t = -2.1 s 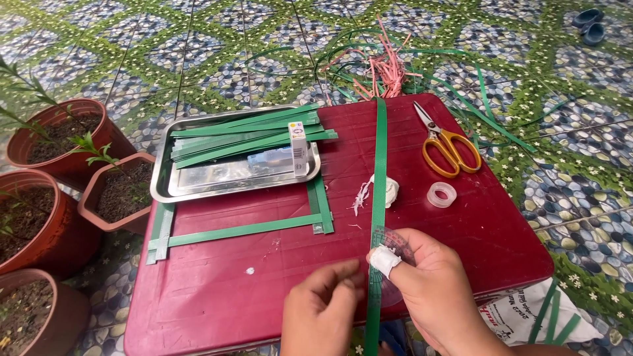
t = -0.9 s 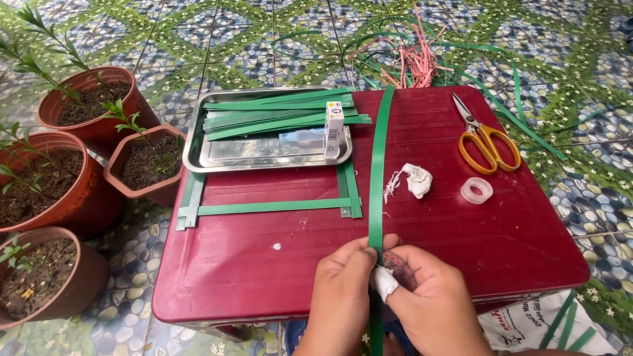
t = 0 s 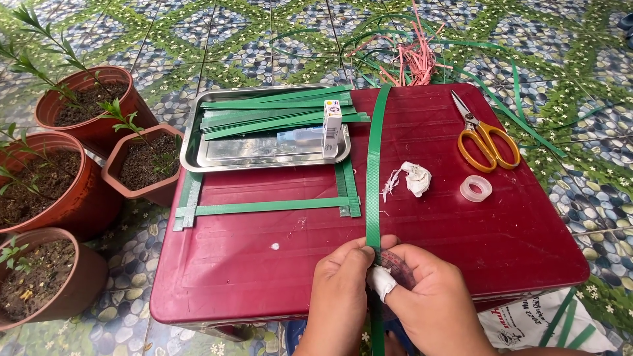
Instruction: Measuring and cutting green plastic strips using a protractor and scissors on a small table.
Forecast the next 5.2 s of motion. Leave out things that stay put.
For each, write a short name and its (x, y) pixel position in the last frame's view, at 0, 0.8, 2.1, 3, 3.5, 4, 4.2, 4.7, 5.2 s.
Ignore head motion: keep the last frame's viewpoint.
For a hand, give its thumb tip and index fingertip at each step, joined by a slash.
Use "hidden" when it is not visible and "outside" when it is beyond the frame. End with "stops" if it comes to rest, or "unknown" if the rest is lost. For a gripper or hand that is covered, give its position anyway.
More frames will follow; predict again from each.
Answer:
long green plastic strap: (373, 178) (370, 180) (361, 182) (415, 166) (416, 167) (413, 168) stops
translucent purple protractor: (394, 267) (393, 269) (414, 277) (416, 229) stops
left hand: (370, 252)/(394, 237) (368, 253)/(392, 239) (355, 255)/(383, 249) (375, 275)/(398, 285) (376, 275)/(404, 281) (378, 278)/(406, 277) (379, 280)/(406, 278) (378, 277)/(407, 276) (380, 279)/(408, 281)
right hand: (373, 275)/(367, 268) (372, 276)/(364, 264) (412, 260)/(401, 252) (398, 243)/(398, 223) (396, 244)/(398, 223) (391, 246)/(394, 229) stops

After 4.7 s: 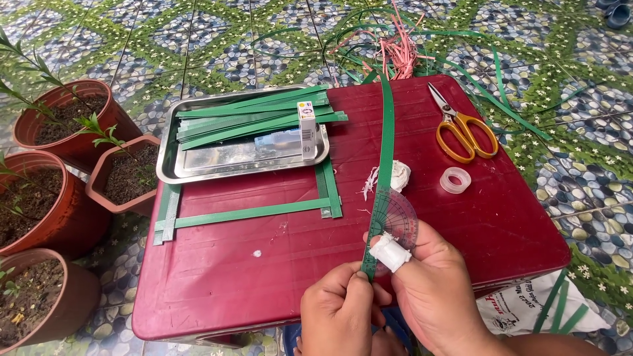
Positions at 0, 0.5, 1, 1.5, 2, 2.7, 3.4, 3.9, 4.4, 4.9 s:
long green plastic strap: (386, 165) (387, 164) (387, 161) (384, 162) (384, 164) (396, 164) (399, 158) (397, 159) (393, 161) (362, 163)
translucent purple protractor: (394, 227) (395, 228) (394, 228) (393, 228) (394, 230) (396, 241) (396, 245) (397, 246) (398, 250) (378, 281)
left hand: (361, 278)/(389, 274) (363, 279)/(391, 279) (367, 269)/(392, 272) (367, 269)/(393, 272) (366, 274)/(392, 277) (374, 270)/(394, 275) (376, 275)/(395, 279) (377, 276)/(394, 279) (377, 276)/(390, 270) (350, 253)/(368, 231)
right hand: (374, 244)/(374, 226) (374, 242)/(374, 227) (369, 242)/(372, 219) (370, 244)/(374, 217) (371, 244)/(377, 225) (396, 224)/(397, 202) (394, 225)/(394, 202) (395, 226)/(396, 201) (391, 228)/(389, 212) (368, 262)/(365, 238)

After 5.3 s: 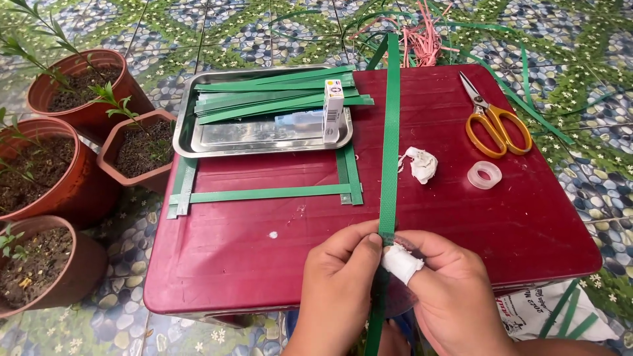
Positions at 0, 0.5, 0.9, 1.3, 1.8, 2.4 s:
translucent purple protractor: (396, 280) (398, 280) (394, 269) (394, 268) (389, 265) (399, 272)

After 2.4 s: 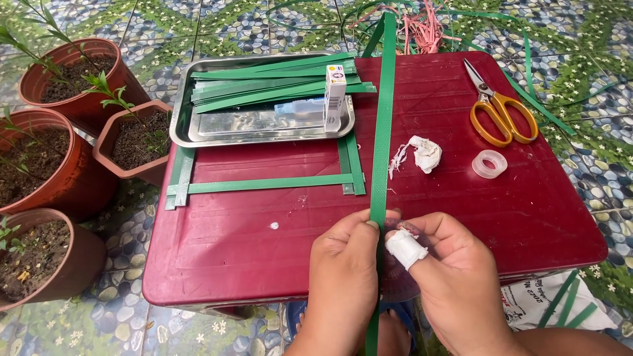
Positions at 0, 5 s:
translucent purple protractor: (402, 263) (405, 242)

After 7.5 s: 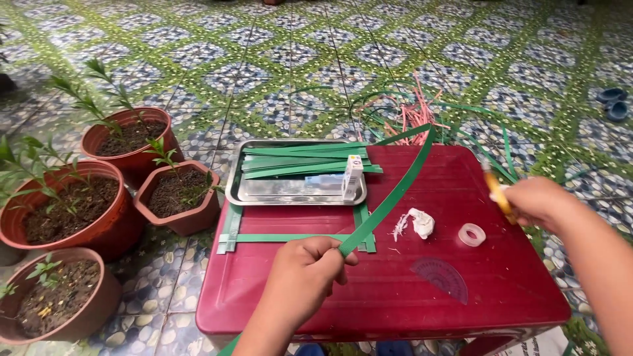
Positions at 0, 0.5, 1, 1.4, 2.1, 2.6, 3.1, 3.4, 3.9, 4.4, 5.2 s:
long green plastic strap: (401, 190) (388, 172) (389, 186) (388, 184) (395, 189) (396, 192) (395, 192) (376, 184) (384, 191) (381, 198) (387, 205)
translucent purple protractor: (441, 278) (441, 278) (441, 278) (441, 278) (441, 278) (441, 278) (441, 278) (441, 278) (441, 278) (441, 278) (433, 297)
yellow-handled scissors: (497, 190) (502, 243) (425, 293) (397, 306) (393, 310) (390, 311) (391, 311) (406, 304) (501, 217) (491, 223) (500, 229)
left hand: (333, 258)/(356, 266) (314, 242)/(336, 257) (328, 258)/(350, 263) (326, 258)/(346, 264) (334, 266)/(354, 280) (333, 264)/(351, 281) (335, 262)/(352, 281) (332, 258)/(353, 265) (362, 264)/(380, 252) (369, 262)/(384, 246) (384, 264)/(390, 254)
right hand: (496, 196)/(502, 203) (493, 248)/(465, 246) (416, 330)/(417, 316) (395, 347)/(411, 336) (386, 355)/(397, 340) (383, 352)/(400, 343) (381, 353)/(400, 342) (398, 338)/(404, 334) (502, 232)/(516, 236) (501, 234)/(507, 229) (427, 303)/(436, 302)

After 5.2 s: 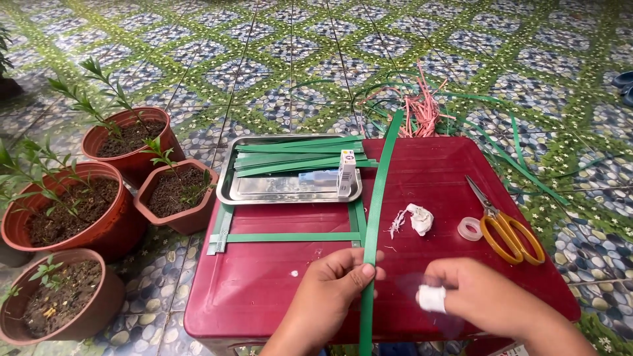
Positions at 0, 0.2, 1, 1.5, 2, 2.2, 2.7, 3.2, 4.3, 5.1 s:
long green plastic strap: (376, 203) (376, 206) (425, 243) (388, 221) (385, 224) (391, 225) (395, 225) (392, 226) (404, 227) (443, 246)
translucent purple protractor: (427, 299) (399, 329) (440, 236) (410, 276) (412, 286) (413, 286) (413, 288) (413, 287) (417, 298) (460, 340)
left hand: (372, 266)/(381, 254) (377, 263)/(383, 254) (401, 325)/(416, 329) (391, 281)/(405, 274) (390, 288)/(400, 259) (392, 295)/(403, 261) (395, 298)/(402, 264) (395, 299)/(402, 262) (400, 300)/(412, 270) (447, 344)/(446, 306)
right hand: (421, 305)/(431, 305) (388, 341)/(379, 343) (444, 235)/(433, 227) (403, 284)/(404, 271) (404, 295)/(403, 278) (403, 297)/(401, 279) (402, 297)/(399, 278) (401, 297)/(397, 272) (399, 300)/(390, 290) (439, 332)/(421, 312)

